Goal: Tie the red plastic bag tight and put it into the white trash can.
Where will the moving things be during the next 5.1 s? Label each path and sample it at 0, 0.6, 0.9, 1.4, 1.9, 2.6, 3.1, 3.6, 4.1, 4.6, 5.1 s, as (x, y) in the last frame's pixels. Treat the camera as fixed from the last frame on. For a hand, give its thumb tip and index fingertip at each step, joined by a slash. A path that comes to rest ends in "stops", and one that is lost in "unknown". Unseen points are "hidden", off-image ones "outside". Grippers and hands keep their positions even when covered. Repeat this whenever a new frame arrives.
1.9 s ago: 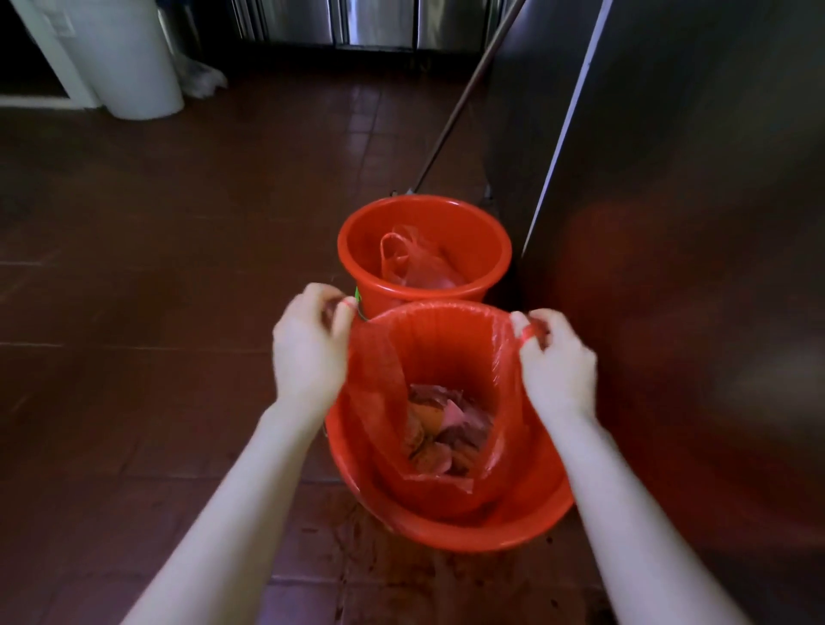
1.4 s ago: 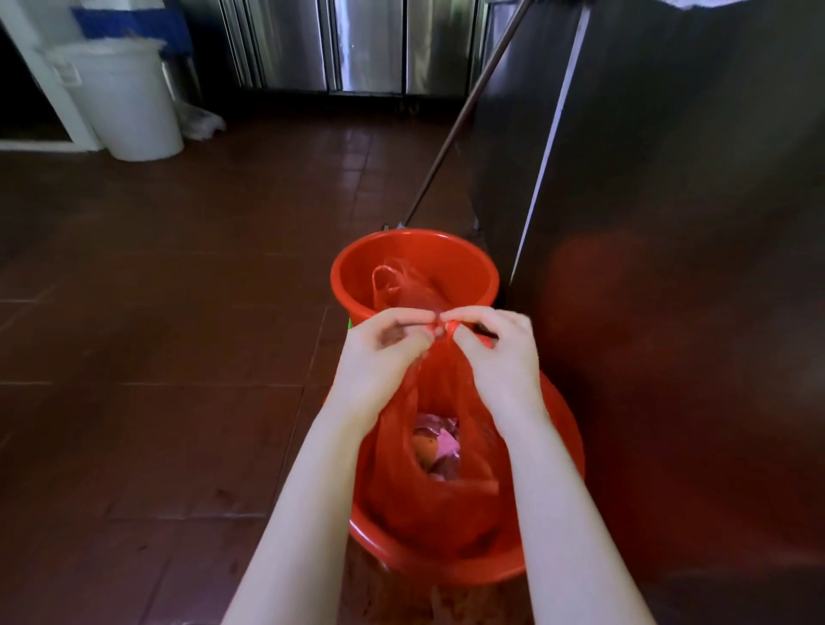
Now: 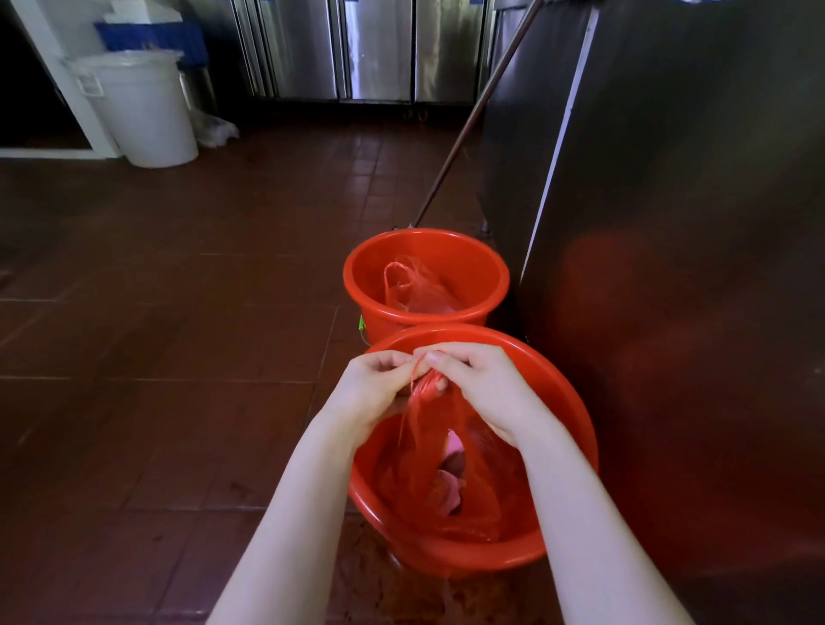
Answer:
red plastic bag: (449, 464) (449, 467) (450, 470) (451, 470) (457, 473) (455, 473) (452, 460) (446, 431) (440, 399) stops
left hand: (432, 358)/(430, 370) (451, 394)/(435, 390) (428, 368)/(410, 370) (423, 358)/(412, 372) (396, 347)/(403, 359) (417, 413)/(418, 410) (355, 403)/(356, 403) (359, 364)/(368, 351) (384, 315)/(392, 299) unknown
right hand: (429, 355)/(410, 357) (457, 377)/(453, 381) (446, 379)/(435, 386) (438, 372)/(440, 370) (497, 349)/(492, 355) (471, 429)/(467, 411) (514, 442)/(516, 446) (507, 421)/(504, 422) (502, 380)/(502, 350) unknown

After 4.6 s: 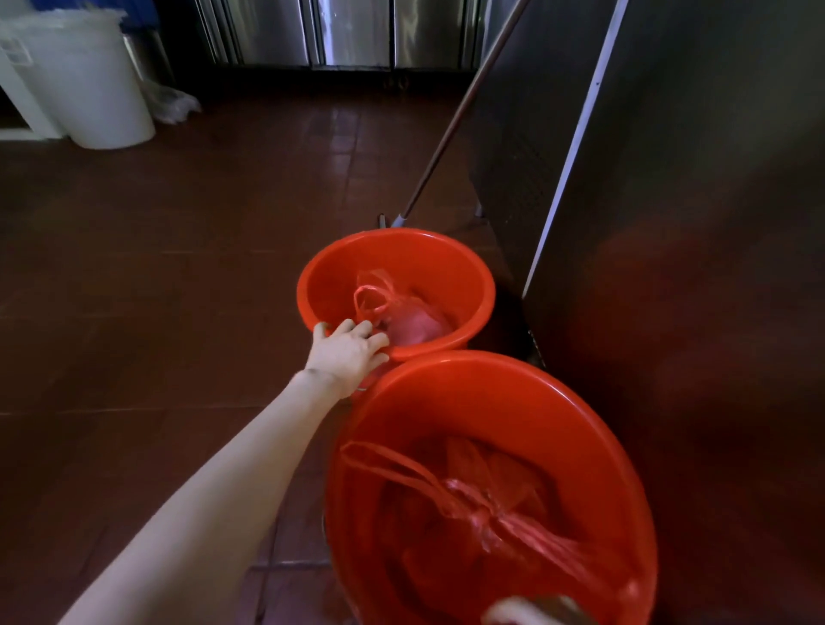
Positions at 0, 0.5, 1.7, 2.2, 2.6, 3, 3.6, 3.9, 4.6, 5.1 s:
red plastic bag: (406, 317) (406, 317) (406, 317) (406, 317) (406, 317) (406, 317) (406, 317) (406, 317) (494, 609) outside
red plastic bucket: hidden hidden outside outside outside outside (491, 617) outside stops

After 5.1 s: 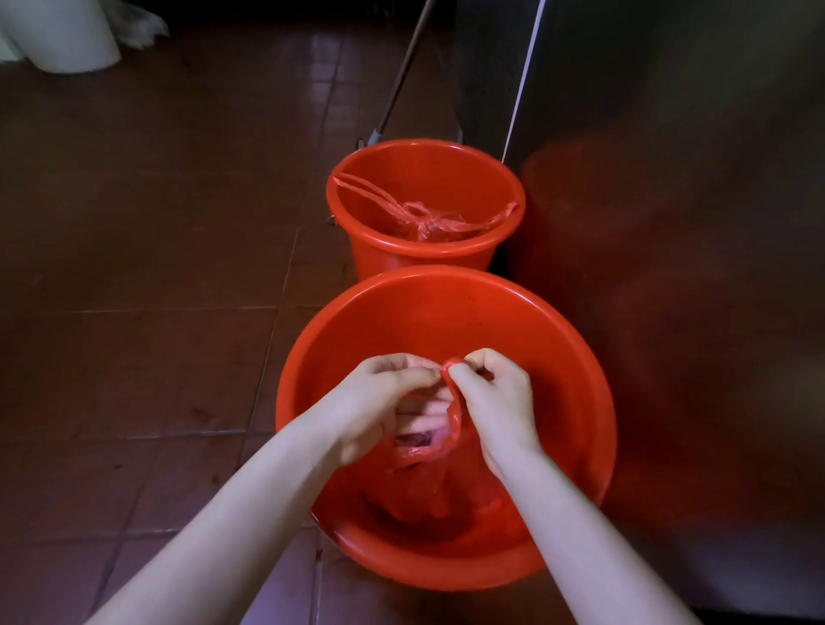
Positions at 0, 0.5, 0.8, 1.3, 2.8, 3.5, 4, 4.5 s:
left hand: (441, 382)/(448, 376) (422, 369)/(420, 371) (431, 382)/(425, 392) (434, 415)/(417, 414) (415, 360)/(391, 365) (378, 395)/(370, 391) (361, 369)/(351, 367) (318, 367)/(338, 344)
right hand: (450, 366)/(457, 381) (414, 424)/(409, 383) (414, 402)/(426, 396) (448, 371)/(440, 374) (476, 408)/(485, 435) (468, 402)/(509, 413) (491, 383)/(531, 400) (420, 459)/(415, 415)

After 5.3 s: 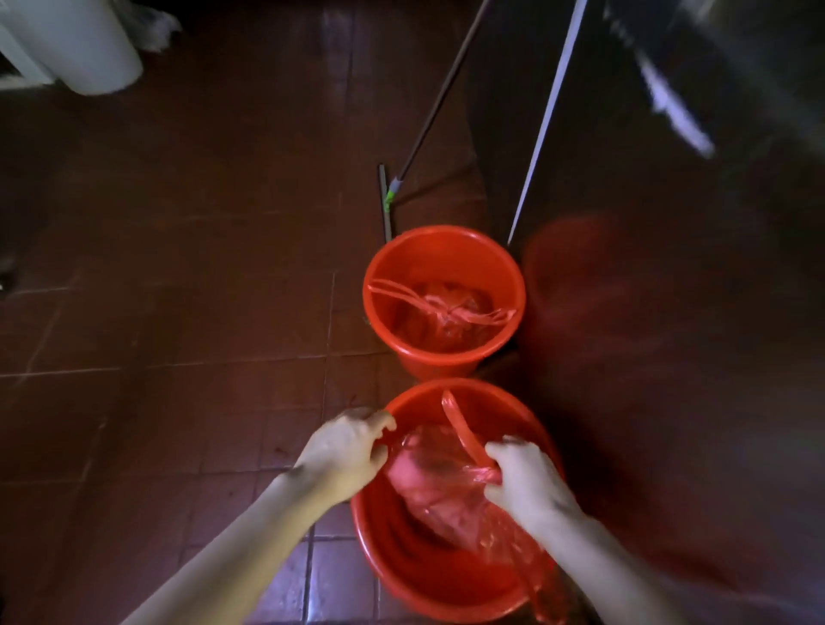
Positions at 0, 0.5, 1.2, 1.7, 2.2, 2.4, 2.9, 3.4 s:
red plastic bag: (446, 317) (446, 317) (446, 317) (440, 294) (334, 69) outside outside outside
red plastic bag: (454, 490) (489, 358) (483, 345) (477, 326) (345, 83) outside outside outside
left hand: (386, 441)/(397, 419) (410, 276)/(419, 271) (442, 323)/(458, 320) (439, 282)/(446, 293) (326, 52)/(324, 29) outside outside outside
right hand: (485, 485)/(488, 473) (518, 365)/(519, 348) (496, 347)/(525, 361) (459, 362)/(494, 331) (354, 69)/(383, 69) outside outside outside

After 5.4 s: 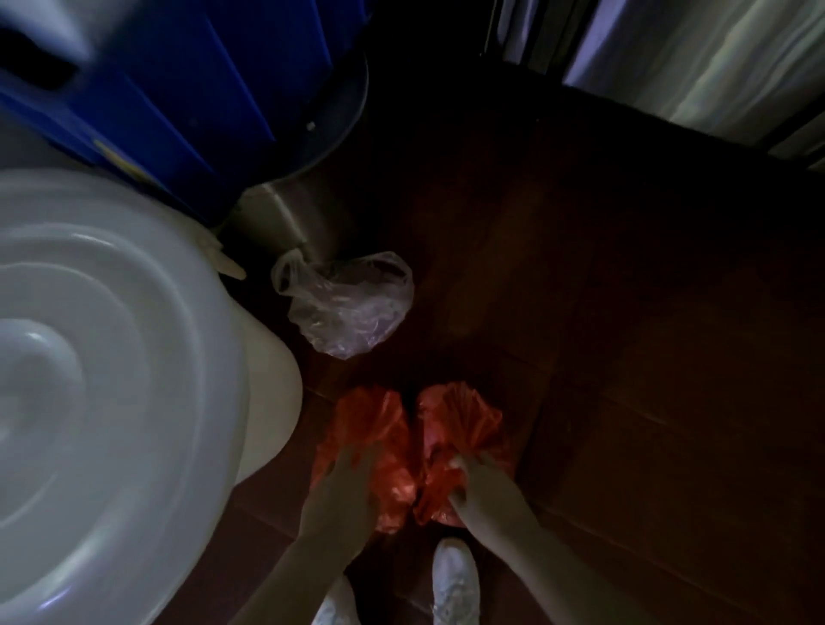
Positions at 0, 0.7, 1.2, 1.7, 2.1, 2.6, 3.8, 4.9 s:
red plastic bag: (369, 454) (364, 479) stops
red plastic bag: (458, 448) (451, 429) stops
left hand: (382, 477)/(373, 428) outside outside outside outside outside outside (342, 542)/(336, 494)
right hand: (450, 484)/(444, 453) outside outside outside outside outside outside (462, 508)/(456, 461)

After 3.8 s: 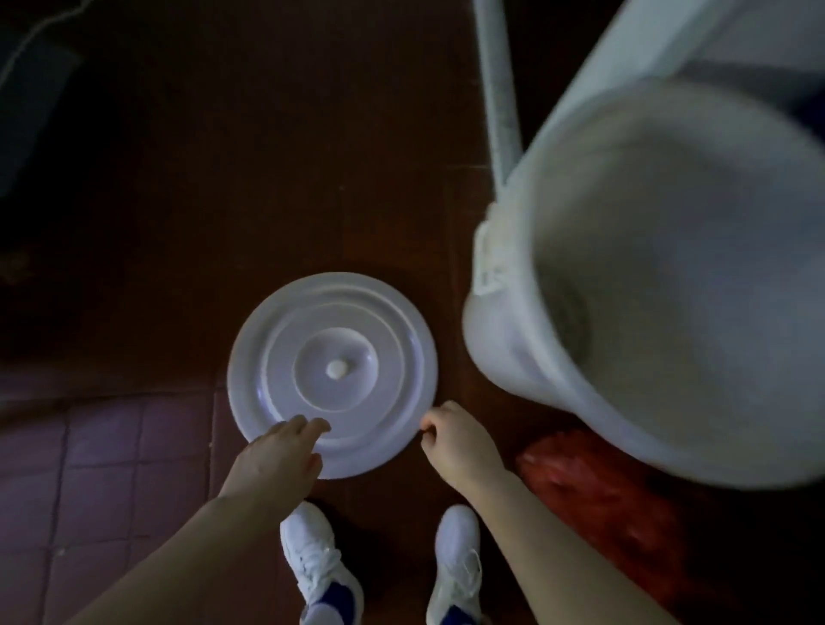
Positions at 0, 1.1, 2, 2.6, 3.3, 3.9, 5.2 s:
red plastic bag: (580, 483) (580, 483) (655, 540) outside outside (584, 277) (557, 281)
red plastic bag: (644, 539) (644, 539) (693, 609) outside outside (657, 303) (623, 330)
left hand: (318, 447)/(333, 417) (690, 582)/(687, 540) (804, 580)/(722, 529) outside outside (603, 258)/(609, 254) (432, 324)/(429, 282)
right hand: (428, 429)/(424, 429) outside outside unknown

